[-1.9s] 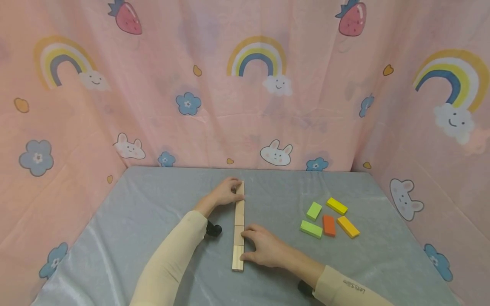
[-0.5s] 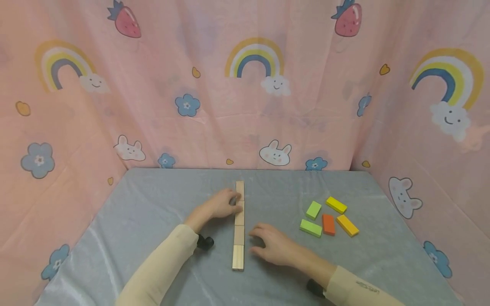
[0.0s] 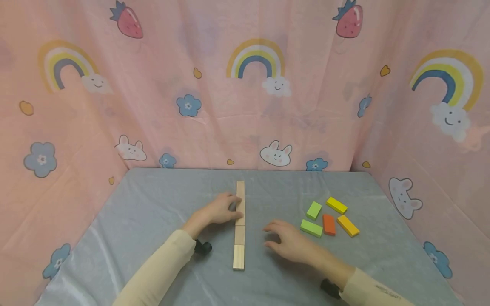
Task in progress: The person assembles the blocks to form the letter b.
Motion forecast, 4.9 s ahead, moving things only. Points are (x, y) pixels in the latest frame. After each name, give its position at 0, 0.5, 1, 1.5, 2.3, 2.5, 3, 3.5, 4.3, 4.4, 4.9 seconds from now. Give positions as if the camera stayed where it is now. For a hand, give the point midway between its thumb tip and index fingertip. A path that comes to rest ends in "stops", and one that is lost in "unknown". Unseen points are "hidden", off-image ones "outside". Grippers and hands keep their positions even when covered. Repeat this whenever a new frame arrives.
light green block: (312, 228) (312, 228) (312, 228) (312, 228) (311, 227) (311, 227) (309, 228) (304, 226) (289, 218) (287, 217) (279, 208)
right hand: (270, 237) (290, 230) (308, 222) (318, 225) (319, 228) (319, 228) (317, 230) (312, 227) (297, 218) (295, 216) (287, 208)

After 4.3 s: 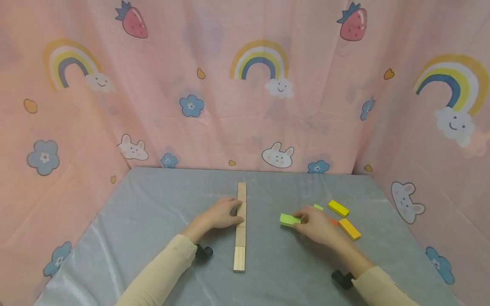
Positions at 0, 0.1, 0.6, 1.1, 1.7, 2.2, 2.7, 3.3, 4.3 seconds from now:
light green block: (290, 220) (289, 219) (280, 210) (272, 205) (265, 203) (261, 204) (257, 209) stops
right hand: (299, 220) (297, 218) (289, 210) (281, 204) (274, 203) (270, 204) (266, 207) (264, 211) (278, 210)

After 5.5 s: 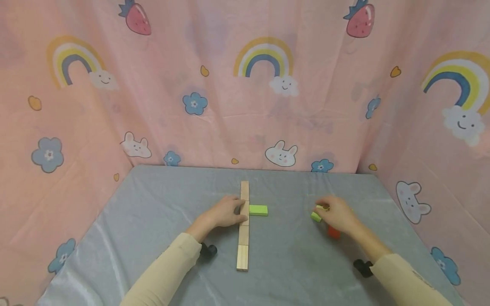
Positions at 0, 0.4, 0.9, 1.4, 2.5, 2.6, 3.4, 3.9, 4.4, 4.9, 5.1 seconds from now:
light green block: (318, 214) (318, 212) (318, 212) (316, 211) (294, 212) (292, 213) (280, 214) (276, 216) stops
right hand: (320, 207) (324, 209) (324, 211) (320, 211) (298, 211) (296, 212) (284, 214) (280, 216) stops

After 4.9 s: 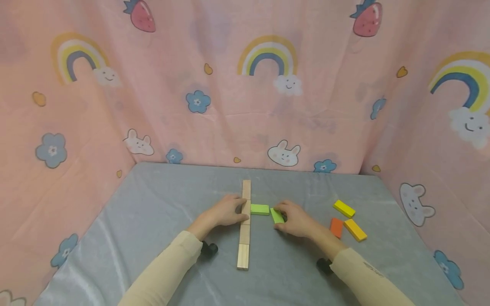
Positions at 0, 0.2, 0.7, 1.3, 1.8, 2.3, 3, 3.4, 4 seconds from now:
right hand: (280, 217) (281, 216) (283, 216) (282, 216) (283, 216) (290, 216) (311, 220) (327, 220) (340, 225)

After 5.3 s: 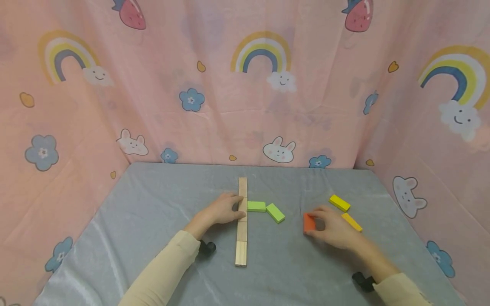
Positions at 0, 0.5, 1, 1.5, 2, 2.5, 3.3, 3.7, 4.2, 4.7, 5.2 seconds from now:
red-orange block: (309, 224) (297, 227) (290, 230) stops
right hand: (312, 223) (300, 227) (293, 229) (290, 232) (290, 231) (299, 227) (332, 216) (343, 216) (348, 218) (348, 223) (348, 225)

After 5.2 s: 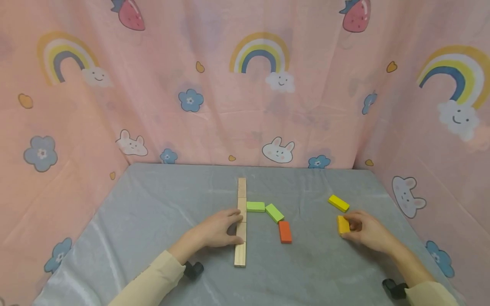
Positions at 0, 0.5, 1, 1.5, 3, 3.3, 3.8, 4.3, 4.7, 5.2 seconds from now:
golden yellow block: (344, 225) (334, 227) (322, 228) (311, 230) (284, 244) (284, 248) (286, 252) (285, 254) (283, 254) (280, 253)
right hand: (347, 225) (337, 227) (325, 229) (314, 230) (287, 245) (287, 248) (289, 252) (290, 257) stops

